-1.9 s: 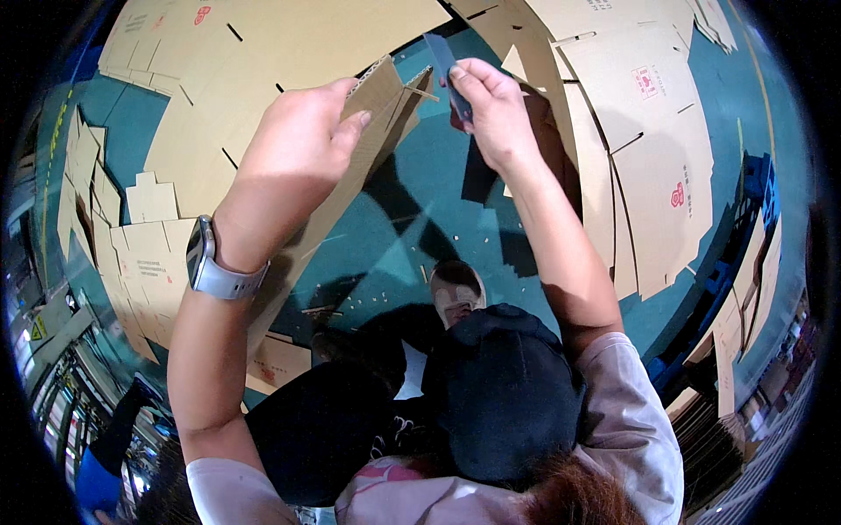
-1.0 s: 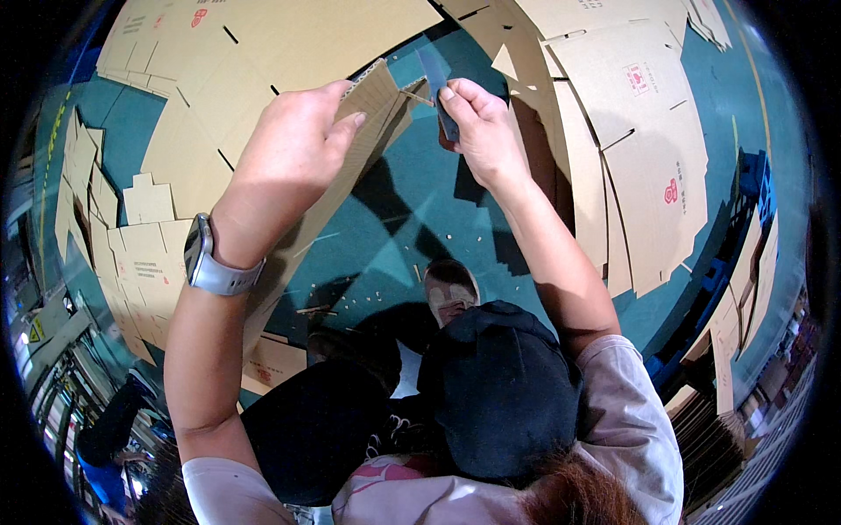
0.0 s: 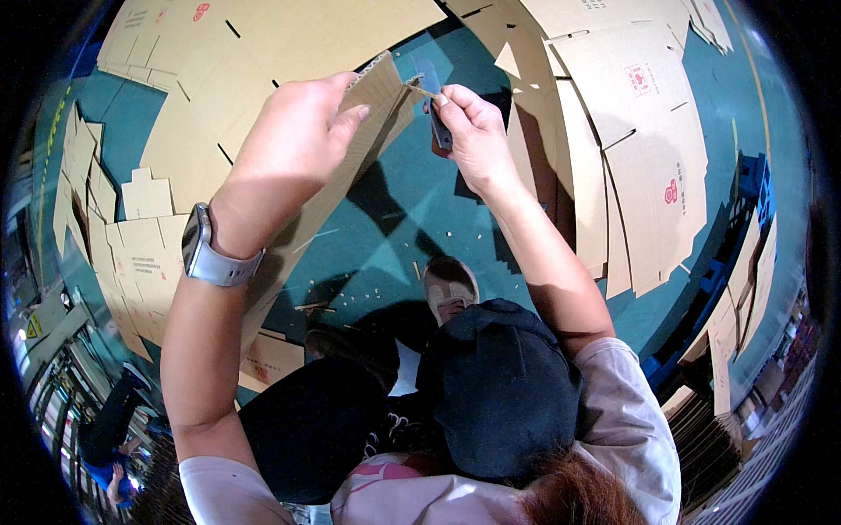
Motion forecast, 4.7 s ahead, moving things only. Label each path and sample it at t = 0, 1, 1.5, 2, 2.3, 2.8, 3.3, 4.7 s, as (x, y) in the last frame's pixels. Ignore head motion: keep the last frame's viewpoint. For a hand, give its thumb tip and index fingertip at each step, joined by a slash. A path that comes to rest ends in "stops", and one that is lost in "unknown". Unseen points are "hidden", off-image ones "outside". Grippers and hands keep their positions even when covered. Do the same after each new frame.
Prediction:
slotted brown cardboard sheet: (315, 210) (314, 214) (309, 209) (241, 248) (232, 208) (254, 206) (255, 212) (212, 267)
flat dark metal blade: (434, 102) (425, 91) (465, 88) (466, 46) (279, 175) (281, 144) (282, 142) (217, 239)
left hand: (360, 104)/(354, 96) (361, 108)/(355, 96) (357, 100)/(353, 85) (210, 275)/(206, 274) (229, 140)/(222, 139) (251, 128)/(236, 127) (249, 129)/(237, 126) (191, 225)/(189, 219)
right hand: (437, 95)/(430, 113) (430, 92)/(418, 104) (461, 92)/(448, 105) (464, 52)/(446, 55) (308, 186)/(311, 179) (303, 159)/(302, 153) (309, 163)/(309, 156) (240, 249)/(239, 246)

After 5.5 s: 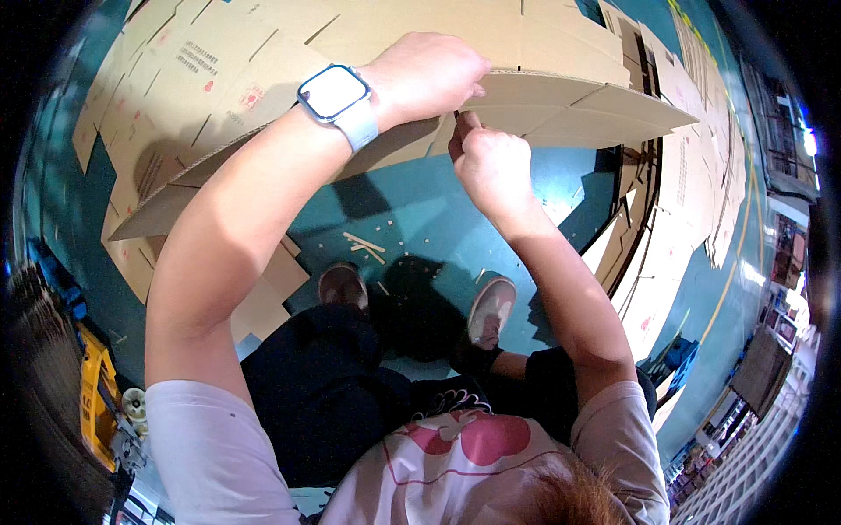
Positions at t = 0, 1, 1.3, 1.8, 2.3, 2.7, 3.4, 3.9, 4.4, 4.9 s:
slotted brown cardboard sheet: (407, 134) (318, 99) (290, 105) (283, 108) (269, 113) (274, 113) (285, 116) (292, 117) (300, 109) (367, 92)
flat dark metal blade: (457, 117) (321, 167) (247, 163) hidden hidden hidden hidden hidden hidden hidden
left hand: (478, 89)/(468, 74) (344, 54)/(316, 49) (240, 118)/(224, 124) (256, 112)/(239, 118) (257, 104)/(241, 114) (262, 106)/(245, 114) (267, 114)/(256, 136) (275, 126)/(261, 138) (269, 130)/(256, 148) (244, 156)/(245, 132)
right hand: (462, 136)/(468, 135) (364, 172)/(373, 170) (269, 177)/(277, 181) (251, 177)/(254, 169) (255, 181)/(260, 169) (259, 177)/(265, 167) (248, 156)/(257, 175) (251, 157)/(251, 176) (245, 158)/(245, 174) (258, 197)/(266, 196)

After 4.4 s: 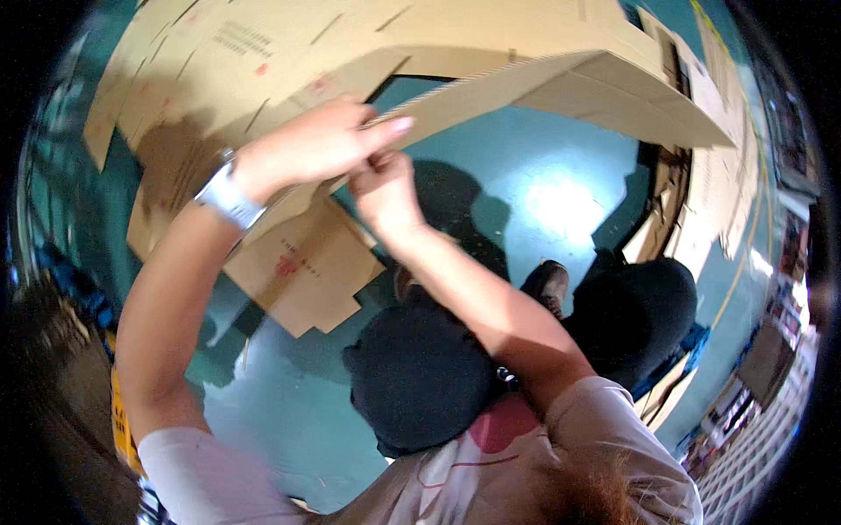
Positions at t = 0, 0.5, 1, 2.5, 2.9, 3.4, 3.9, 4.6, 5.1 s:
slotted brown cardboard sheet: (434, 112) (469, 102) (485, 92) (472, 112) (510, 99) (505, 93) (513, 92) (530, 107) (521, 123)
left hand: (408, 131)/(371, 144) (386, 157)/(355, 126) (583, 84)/(568, 79) (586, 95)/(573, 87) (580, 90)/(570, 81) (568, 81)/(563, 78) (569, 87)/(564, 83) (631, 121)/(616, 113) (636, 133)/(617, 115)
right hand: (348, 153)/(346, 169) (369, 194)/(375, 193) (539, 94)/(534, 95) (559, 94)/(546, 89) (551, 85)/(538, 85) (539, 89)/(545, 98) (531, 127)/(539, 126) (591, 126)/(591, 122) (594, 130)/(593, 130)

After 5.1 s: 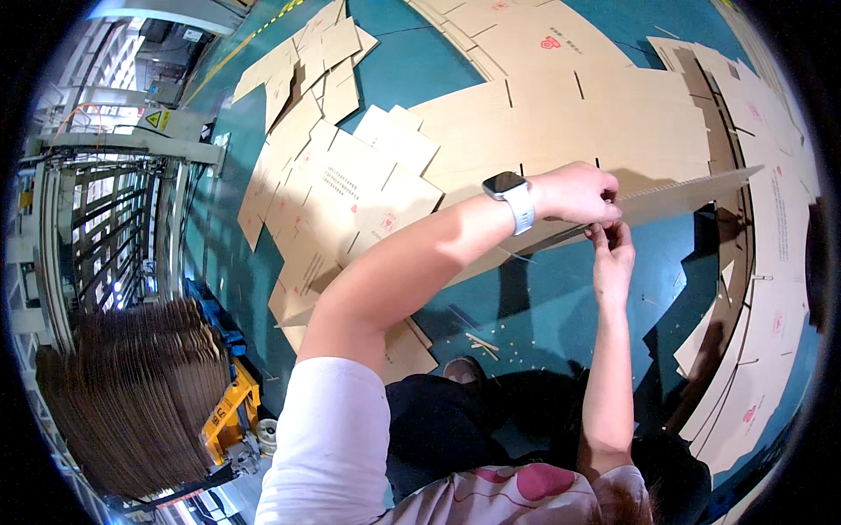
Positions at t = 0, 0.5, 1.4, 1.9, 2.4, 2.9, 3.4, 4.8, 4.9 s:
slotted brown cardboard sheet: (539, 236) (538, 241) (522, 269) (518, 237) (511, 24) hidden (795, 275) stops
left hand: (616, 217)/(605, 202) (631, 219)/(620, 207) (647, 227)/(636, 225) (524, 224)/(511, 212) (286, 56)/(297, 31) unknown
right hand: (596, 225)/(600, 225) (614, 218)/(605, 222) (624, 230)/(629, 221) (655, 236)/(655, 221) unknown

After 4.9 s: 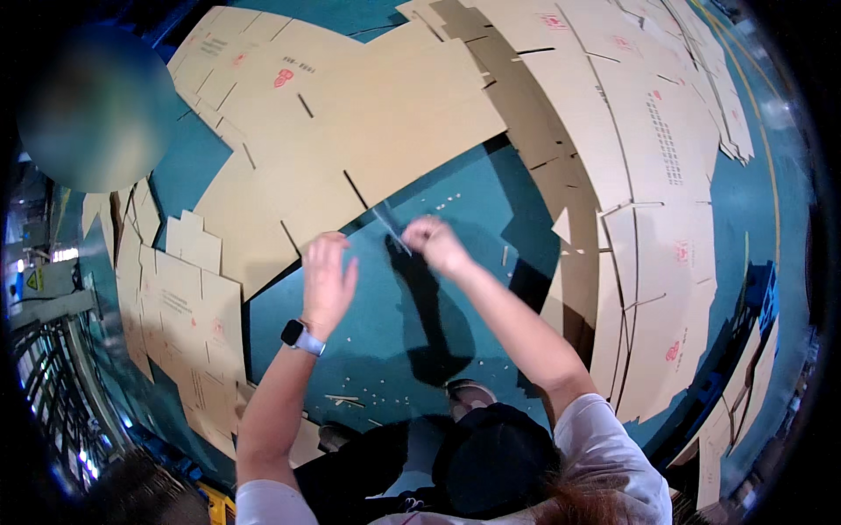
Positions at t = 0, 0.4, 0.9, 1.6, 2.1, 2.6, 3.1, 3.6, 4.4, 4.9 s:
flat dark metal blade: (392, 228) (367, 135) (692, 75) (426, 293) (527, 255) (435, 188) (433, 185) (463, 162) stops
slotted brown cardboard sheet: (342, 135) (294, 141) (416, 97) (337, 258) (324, 338) (316, 277) (320, 275) (324, 282) stops
left hand: (357, 264)/(351, 249) (265, 316)/(257, 301) (215, 118)/(173, 91) (130, 338)/(122, 328) (290, 336)/(293, 307) (374, 193)/(359, 173) (379, 195)/(362, 180) (377, 205)/(365, 184) (387, 201)/(370, 184) (384, 199)/(369, 182)
right hand: (407, 242)/(406, 243) (372, 146)/(370, 149) (696, 110)/(683, 99) (432, 309)/(428, 311) (525, 286)/(527, 281) (445, 206)/(453, 208) (449, 218)/(457, 219) (469, 174)/(463, 176) stops

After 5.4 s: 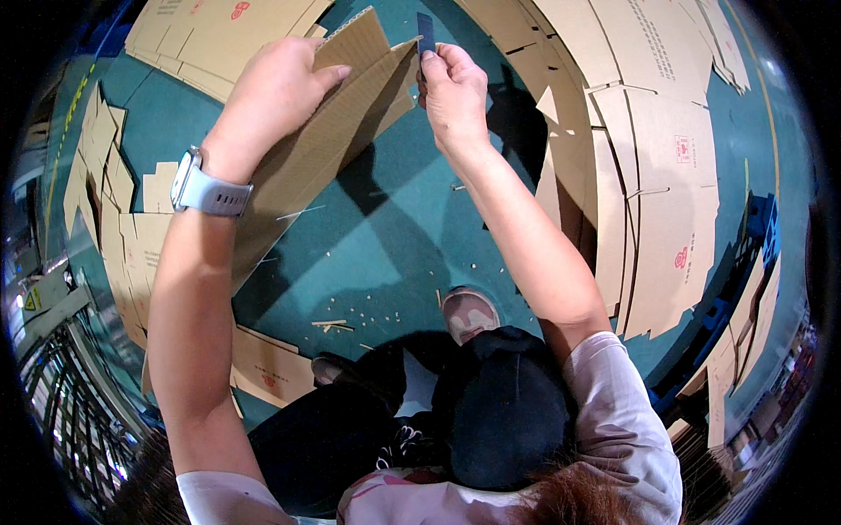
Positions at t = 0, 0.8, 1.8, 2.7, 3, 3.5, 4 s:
flat dark metal blade: (426, 37) (422, 35) (423, 51) (425, 43) (419, 46) (418, 46) (413, 52)
left hand: (340, 70)/(321, 58) (339, 64)/(321, 57) (346, 65)/(332, 56) (339, 74)/(326, 59) (346, 70)/(336, 53) (345, 71)/(340, 53) (341, 66)/(332, 51)
right hand: (423, 52)/(417, 53) (421, 51)/(431, 27) (419, 70)/(433, 42) (423, 53)/(429, 33) (419, 62)/(428, 41) (418, 54)/(426, 32) (407, 70)/(424, 41)

